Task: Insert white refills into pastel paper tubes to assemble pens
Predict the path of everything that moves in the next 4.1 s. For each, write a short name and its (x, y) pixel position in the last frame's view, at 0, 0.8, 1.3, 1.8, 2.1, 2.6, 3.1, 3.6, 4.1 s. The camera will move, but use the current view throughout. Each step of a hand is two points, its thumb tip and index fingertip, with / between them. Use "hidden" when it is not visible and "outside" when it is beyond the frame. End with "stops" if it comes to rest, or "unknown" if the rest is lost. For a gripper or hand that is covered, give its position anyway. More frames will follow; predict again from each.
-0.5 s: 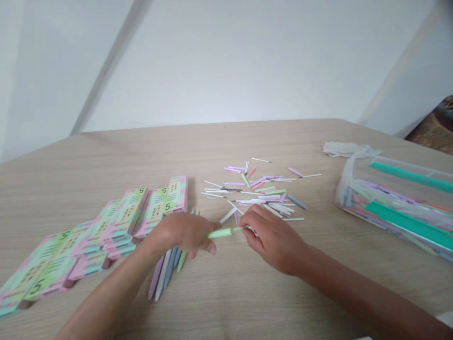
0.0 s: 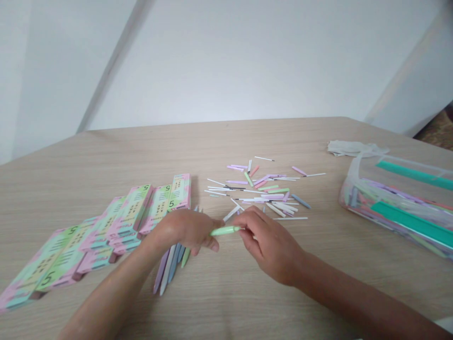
green pen tube: (222, 231) (226, 221) (230, 229) (218, 230) (215, 228) (212, 227) (211, 227) (212, 229) (215, 230)
left hand: (215, 250)/(223, 236) (225, 240)/(216, 231) (234, 246)/(228, 238) (231, 245)/(233, 213) (228, 243)/(231, 210) (222, 241)/(230, 213) (220, 240)/(230, 212) (219, 243)/(227, 215) (220, 246)/(229, 218)
right hand: (244, 234)/(235, 230) (233, 225)/(228, 219) (232, 236)/(228, 226) (250, 226)/(242, 220) (293, 189)/(290, 192) (291, 196)/(290, 198) (290, 216)/(290, 217) (288, 197)/(289, 200) (287, 198)/(287, 198)

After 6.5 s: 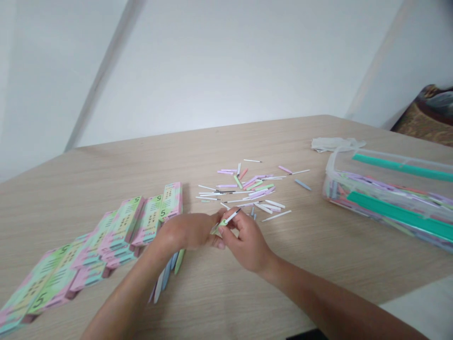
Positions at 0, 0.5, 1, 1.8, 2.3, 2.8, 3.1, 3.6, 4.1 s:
green pen tube: (223, 224) (219, 227) (212, 230) (205, 230) (206, 232) (206, 234) (206, 235) (208, 237) (209, 236)
white refill with dark tip: (232, 216) (228, 221) (224, 224) (216, 225) (218, 227) (219, 229) (219, 229) (221, 231) (223, 231)
thin white refill: hidden hidden hidden hidden hidden hidden (270, 177) (260, 203) (256, 214)
left hand: (222, 248)/(226, 224) (221, 247)/(218, 239) (218, 244)/(221, 223) (210, 245)/(220, 213) (208, 248)/(222, 218) (207, 249)/(220, 220) (205, 250)/(219, 223) (208, 254)/(221, 228) (212, 256)/(221, 233)
right hand: (222, 229)/(222, 225) (217, 234)/(217, 229) (237, 227)/(230, 219) (266, 178)/(265, 178) (262, 179)/(263, 179) (262, 178)/(262, 176) (266, 166)/(267, 168) (257, 187)/(257, 187) (252, 193)/(250, 203)

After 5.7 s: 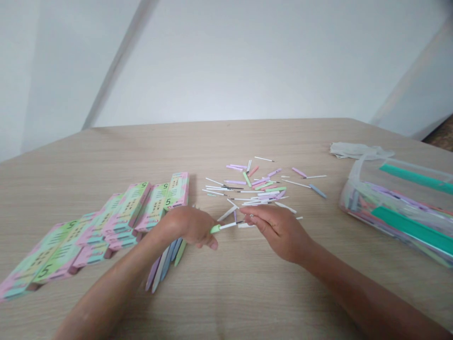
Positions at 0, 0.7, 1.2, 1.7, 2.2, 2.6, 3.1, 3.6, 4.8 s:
green pen tube: (215, 230) (216, 229) (217, 230) (218, 233) (221, 236) (220, 237) (219, 237) (220, 238) (206, 219)
white refill with dark tip: (229, 226) (230, 226) (230, 227) (232, 229) (233, 232) (233, 230) (234, 232) (234, 234) (216, 215)
left hand: (215, 249)/(217, 237) (217, 249)/(222, 234) (217, 249)/(220, 236) (217, 252)/(225, 234) (217, 254)/(221, 245) (218, 256)/(215, 252) (217, 259)/(213, 254) (217, 259)/(223, 246) (211, 231)/(216, 217)
right hand: (252, 220)/(240, 213) (255, 224)/(243, 220) (255, 223)/(245, 221) (257, 229)/(245, 225) (261, 238)/(241, 223) (258, 233)/(251, 236) (254, 228)/(250, 231) (243, 234)/(242, 234) (307, 185)/(307, 187)

